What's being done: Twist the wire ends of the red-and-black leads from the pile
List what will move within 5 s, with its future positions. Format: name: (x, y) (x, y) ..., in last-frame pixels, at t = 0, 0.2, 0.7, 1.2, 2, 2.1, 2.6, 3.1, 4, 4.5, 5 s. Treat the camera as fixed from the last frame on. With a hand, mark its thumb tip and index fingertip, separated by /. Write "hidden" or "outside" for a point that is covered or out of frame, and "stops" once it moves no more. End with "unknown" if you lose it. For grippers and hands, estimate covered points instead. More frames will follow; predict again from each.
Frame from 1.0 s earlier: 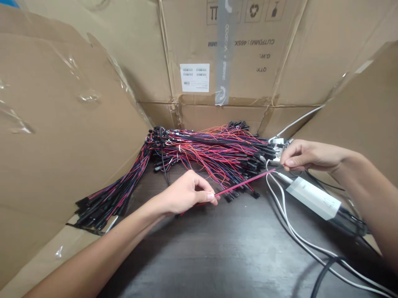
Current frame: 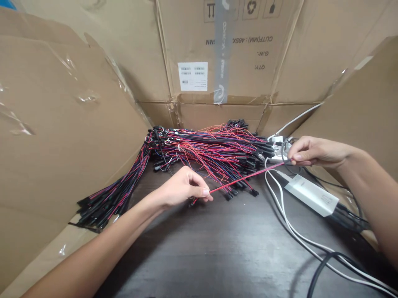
red-and-black wire lead: (238, 180) (236, 177) (231, 190) (228, 195) (227, 207) (226, 208) (225, 210) (225, 209) (230, 200) (227, 203) (228, 206)
left hand: (213, 193)/(210, 199) (211, 192)/(208, 197) (212, 197)/(212, 203) (212, 201)/(210, 206) (225, 205)/(226, 216) (224, 207)/(225, 218) (223, 212)/(222, 220) (222, 207)/(220, 218) (225, 205)/(219, 213) (225, 203)/(223, 211) (228, 205)/(223, 213)
right hand: (290, 160)/(294, 167) (287, 165)/(289, 170) (255, 189)/(255, 192) (248, 196)/(251, 201) (230, 209)/(234, 217) (229, 211)/(233, 218) (230, 211)/(231, 220) (228, 208)/(231, 216) (237, 197)/(245, 202) (229, 204)/(234, 210) (231, 205)/(234, 210)

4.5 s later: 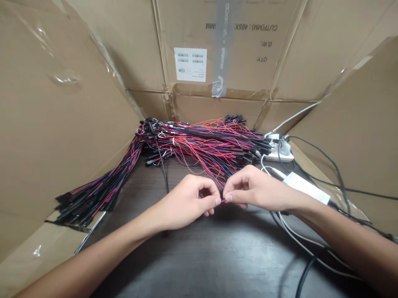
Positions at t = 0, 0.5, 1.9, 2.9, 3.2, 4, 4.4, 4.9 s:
red-and-black wire lead: (223, 200) (224, 204) (224, 200) (221, 203) (222, 199) (222, 194) (221, 196) (214, 201)
left hand: (221, 201)/(219, 209) (224, 203)/(219, 211) (219, 205)/(215, 211) (216, 201)/(213, 208) (220, 202)/(216, 207) (223, 199)/(217, 203) (219, 198)/(219, 202) (213, 202)/(210, 207)
right hand: (225, 202)/(230, 208) (227, 203)/(230, 208) (230, 201)/(235, 204) (225, 208)/(231, 209) (226, 203)/(232, 205) (225, 196)/(231, 196) (223, 200)/(228, 202) (214, 204)/(220, 206)

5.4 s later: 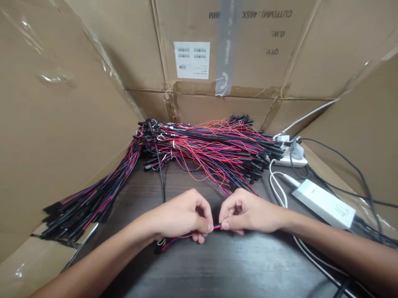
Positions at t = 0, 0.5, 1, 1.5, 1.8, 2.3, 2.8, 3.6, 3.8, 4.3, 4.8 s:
red-and-black wire lead: (217, 227) (221, 228) (223, 226) (221, 229) (219, 227) (216, 218) (217, 213) (218, 212) (220, 212) (222, 215) (219, 222)
left hand: (209, 233)/(212, 235) (214, 233)/(213, 237) (219, 226)/(218, 237) (215, 228)/(213, 238) (211, 227)/(208, 237) (200, 221)/(206, 227) (197, 215)/(204, 217) (209, 211)/(213, 220) (216, 212)/(217, 224) (217, 213)/(217, 228) (213, 220)/(210, 236)
right hand: (220, 235)/(225, 232) (222, 232)/(229, 231) (222, 230)/(227, 238) (221, 229)/(230, 240) (222, 228)/(229, 238) (220, 217)/(226, 227) (219, 216)/(227, 224) (222, 214)/(228, 222) (222, 214)/(228, 222) (222, 217)/(227, 225) (223, 223)/(229, 232)

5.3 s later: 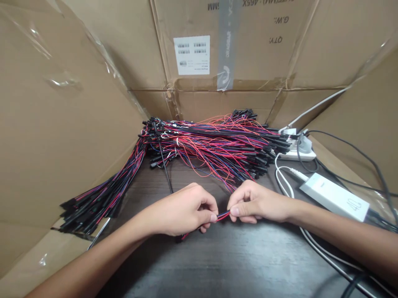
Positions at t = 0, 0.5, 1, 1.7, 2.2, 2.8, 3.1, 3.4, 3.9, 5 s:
red-and-black wire lead: (224, 215) (225, 218) (227, 202) (227, 203) (227, 202) (230, 207) (230, 212) (230, 220) (229, 214) (230, 211)
left hand: (216, 217)/(215, 230) (215, 222)/(211, 236) (220, 209)/(212, 221) (213, 209)/(209, 217) (208, 209)/(215, 214) (224, 207)/(227, 216) (224, 209)/(225, 221) (226, 219)/(227, 228) (221, 216)/(220, 221) (209, 217)/(219, 222)
right hand: (228, 214)/(235, 224) (233, 217)/(237, 226) (235, 199)/(241, 208) (239, 201)/(248, 208) (239, 202)/(247, 211) (230, 207)/(236, 218) (231, 214)/(234, 225) (234, 222)/(240, 229) (235, 217)/(243, 220) (237, 212)/(246, 215)

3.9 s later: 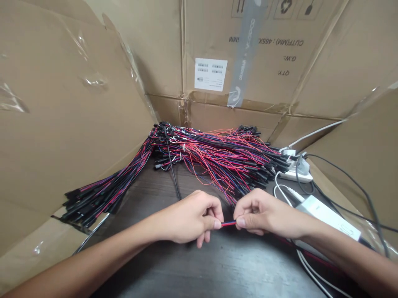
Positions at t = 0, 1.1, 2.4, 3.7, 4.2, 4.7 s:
red-and-black wire lead: (229, 223) (230, 220) (233, 213) (229, 224) (229, 225) (227, 216)
left hand: (221, 224)/(219, 230) (208, 225)/(217, 231) (223, 214)/(223, 224) (224, 223)/(223, 233) (224, 221)/(223, 232) (211, 214)/(212, 228)
right hand: (235, 227)/(242, 231) (238, 222)/(245, 227) (240, 216)/(245, 222) (233, 226)/(234, 234) (231, 231)/(237, 234) (232, 216)/(239, 222)

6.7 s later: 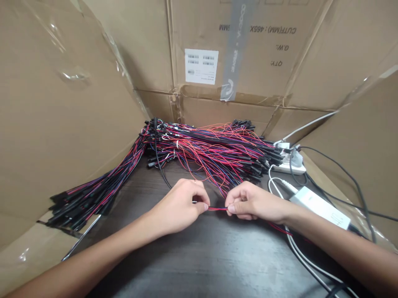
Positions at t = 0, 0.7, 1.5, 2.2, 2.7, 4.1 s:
red-and-black wire lead: (219, 209) (222, 209) (221, 210) (220, 215) (216, 231) (226, 231)
left hand: (205, 205)/(209, 213) (216, 205)/(217, 217) (214, 205)/(213, 217) (216, 213)/(215, 223) (200, 235)/(208, 241) (211, 240)/(225, 252)
right hand: (226, 214)/(231, 217) (224, 213)/(229, 216) (222, 215)/(227, 219) (221, 221)/(229, 222) (220, 237)/(230, 235) (228, 235)/(228, 238)

